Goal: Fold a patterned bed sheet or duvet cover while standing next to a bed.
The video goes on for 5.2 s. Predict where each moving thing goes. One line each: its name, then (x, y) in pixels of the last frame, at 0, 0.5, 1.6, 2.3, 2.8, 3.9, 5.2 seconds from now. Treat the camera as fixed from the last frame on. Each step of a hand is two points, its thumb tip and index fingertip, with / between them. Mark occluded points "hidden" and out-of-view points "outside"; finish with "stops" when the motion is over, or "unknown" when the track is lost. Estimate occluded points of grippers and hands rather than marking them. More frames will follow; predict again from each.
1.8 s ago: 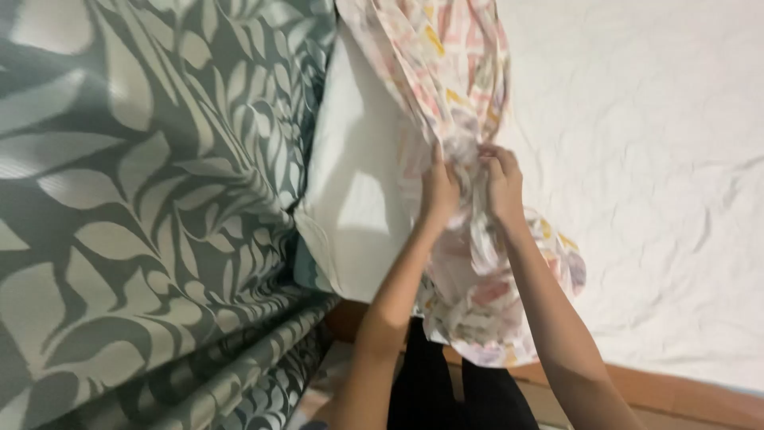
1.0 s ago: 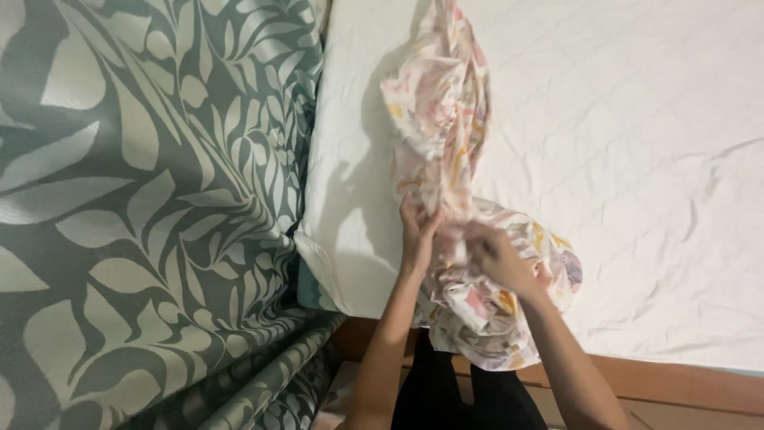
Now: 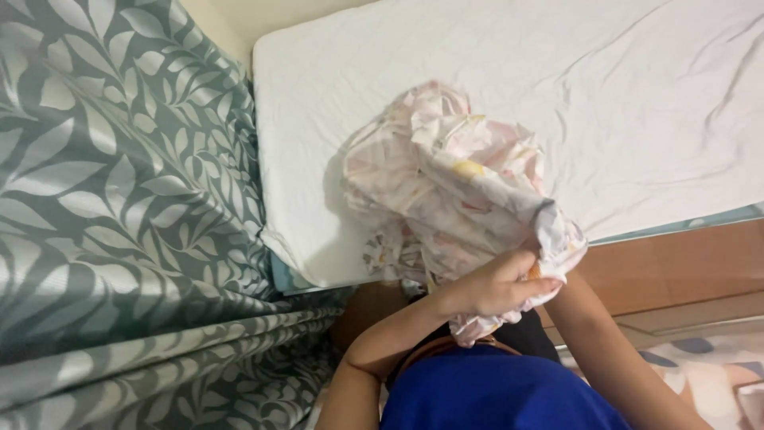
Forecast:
pink and white patterned bed sheet: (460, 191) (510, 165) (532, 232) (488, 234) (471, 218) (548, 187) (469, 206)
left hand: (559, 280)/(561, 280) (450, 201)/(447, 189) (575, 187)/(569, 161) (523, 192)/(513, 176) (515, 274)/(513, 251) (416, 155)/(434, 147) (437, 191)/(460, 173)
right hand: (517, 174)/(509, 154) (702, 112)/(684, 85) (596, 132)/(603, 125) (519, 210)/(515, 208) (535, 229)/(531, 214) (699, 135)/(656, 119) (520, 204)/(524, 178)

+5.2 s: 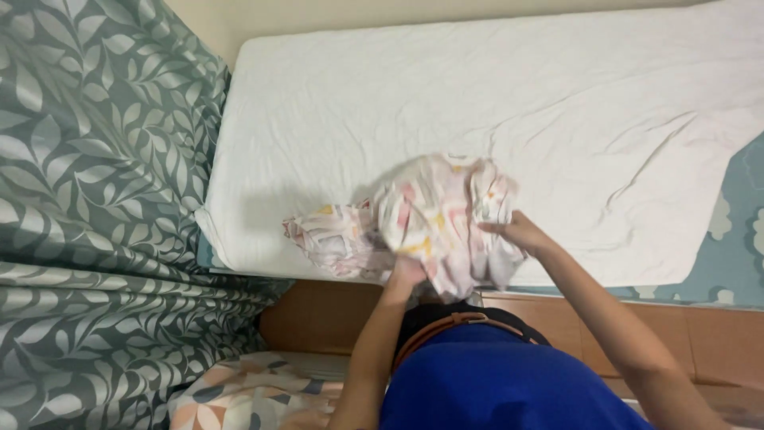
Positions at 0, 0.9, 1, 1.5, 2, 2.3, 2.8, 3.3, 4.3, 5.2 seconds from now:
pink and white patterned bed sheet: (430, 221) (431, 213) (443, 174) (401, 184) (450, 194) (489, 195) (557, 126) (523, 109) (482, 166) (492, 183)
left hand: (399, 202)/(424, 189) (443, 162)/(414, 142) (408, 109)/(388, 104) (449, 197)/(443, 183) (473, 254)/(441, 189) (449, 235)/(427, 209) (445, 164)/(433, 153) (415, 144)/(439, 151) (394, 223)/(367, 210) (410, 222)/(439, 217)
right hand: (477, 225)/(486, 202) (473, 154)/(474, 142) (524, 100)/(526, 90) (462, 230)/(481, 199) (499, 176)/(493, 159) (558, 190)/(540, 159) (683, 164)/(678, 115) (513, 237)/(512, 211) (632, 195)/(624, 187) (475, 221)/(475, 229)

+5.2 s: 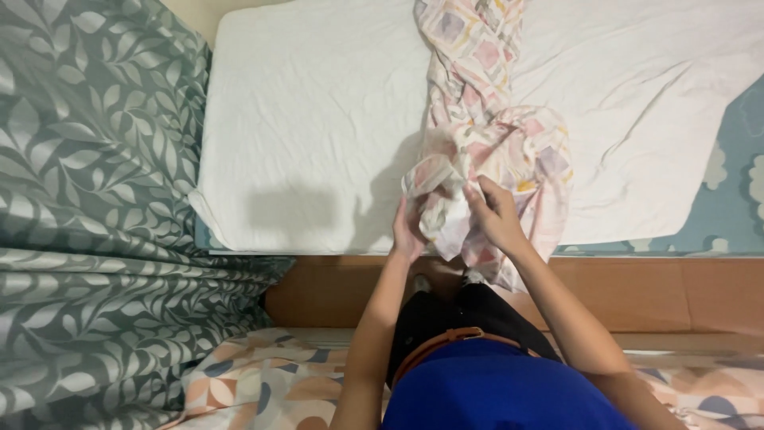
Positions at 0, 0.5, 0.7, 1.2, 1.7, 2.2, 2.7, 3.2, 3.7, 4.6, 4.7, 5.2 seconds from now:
pink and white patterned bed sheet: (483, 149) (489, 166) (489, 167) (473, 186) (471, 208) (472, 219) (458, 225) (431, 224) (448, 216) (465, 219) (464, 219) (476, 216)
left hand: (402, 195)/(432, 188) (444, 189)/(448, 178) (459, 265)/(475, 250) (472, 220)/(455, 195) (455, 225)/(464, 211) (478, 236)/(488, 212) (424, 224)/(436, 211) (256, 212)/(269, 206) (315, 203)/(326, 199) (436, 247)/(452, 224) (439, 243)/(455, 212) (414, 203)/(436, 203)
right hand: (467, 190)/(468, 199) (487, 220)/(480, 215) (498, 182)/(485, 178) (482, 226)/(472, 224) (497, 268)/(502, 271) (496, 239)/(475, 202) (475, 262)/(464, 229) (543, 214)/(541, 195) (571, 181)/(564, 170) (526, 195)/(532, 160) (523, 233)/(502, 210) (600, 178)/(587, 199)

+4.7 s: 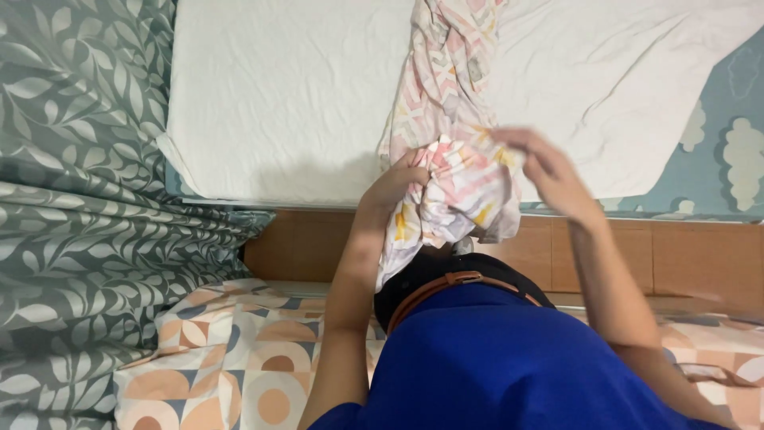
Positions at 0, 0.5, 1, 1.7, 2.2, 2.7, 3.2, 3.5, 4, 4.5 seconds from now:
pink and white patterned bed sheet: (454, 155) (465, 152) (464, 151) (448, 117) (472, 127) (503, 114) (466, 122) (505, 110) (566, 119) (531, 97)
left hand: (426, 179)/(444, 149) (404, 133)/(426, 135) (335, 130)/(350, 150) (456, 155)/(444, 156) (437, 198)/(439, 183) (444, 171)/(453, 168) (454, 84)/(457, 92) (486, 174)/(487, 112) (474, 190)/(476, 185) (502, 194)/(509, 184)
right hand: (512, 162)/(493, 139) (592, 119)/(578, 141) (693, 78)/(677, 99) (462, 181)/(456, 167) (541, 110)/(534, 105) (629, 21)/(631, 11) (480, 127)/(480, 114) (551, 109)/(543, 91) (675, 69)/(669, 58) (621, 4)/(625, 11)

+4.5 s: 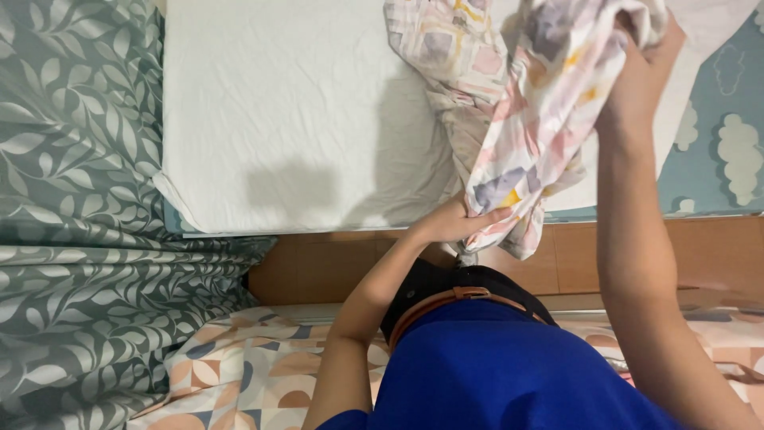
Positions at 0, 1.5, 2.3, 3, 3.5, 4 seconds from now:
pink and white patterned bed sheet: (525, 119) (485, 121) (462, 147) (480, 159) (459, 127) (471, 151)
left hand: (506, 217)/(511, 204) (396, 116)/(402, 92) (450, 157)/(470, 135) (432, 167)/(435, 163) (400, 86)/(401, 77) (395, 111)/(391, 109)
right hand: (607, 25)/(612, 31) (621, 56)/(632, 18) (488, 160)/(475, 95) (599, 132)/(592, 122) (530, 164)/(514, 137) (566, 180)/(557, 178)

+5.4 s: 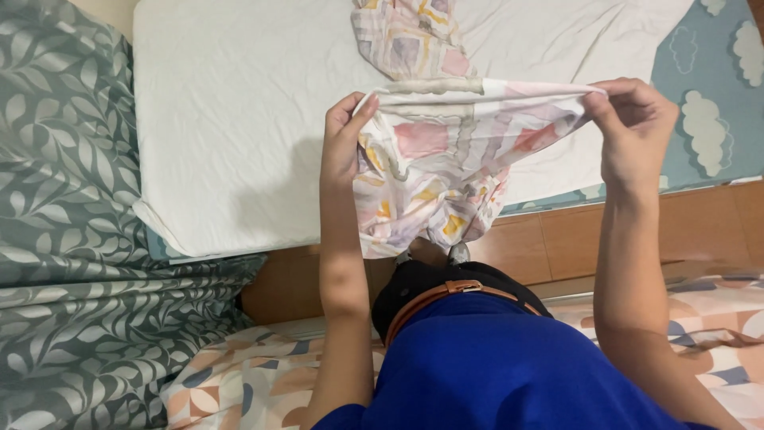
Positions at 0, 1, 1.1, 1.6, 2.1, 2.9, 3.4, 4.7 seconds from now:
pink and white patterned bed sheet: (436, 143) (491, 181) (488, 179) (483, 175) (459, 149) (419, 101) (437, 111) (504, 132)
left hand: (374, 100)/(378, 106) (425, 176)/(431, 167) (446, 170)/(453, 160) (464, 216)/(465, 193) (427, 172)/(441, 153) (342, 73)/(343, 58) (421, 122)/(426, 106) (493, 126)/(481, 97)
right hand: (588, 96)/(591, 95) (694, 139)/(684, 137) (648, 138)/(640, 137) (573, 157)/(567, 156) (471, 200)/(461, 192) (424, 60)/(425, 58) (442, 134)/(434, 129) (609, 151)/(603, 148)

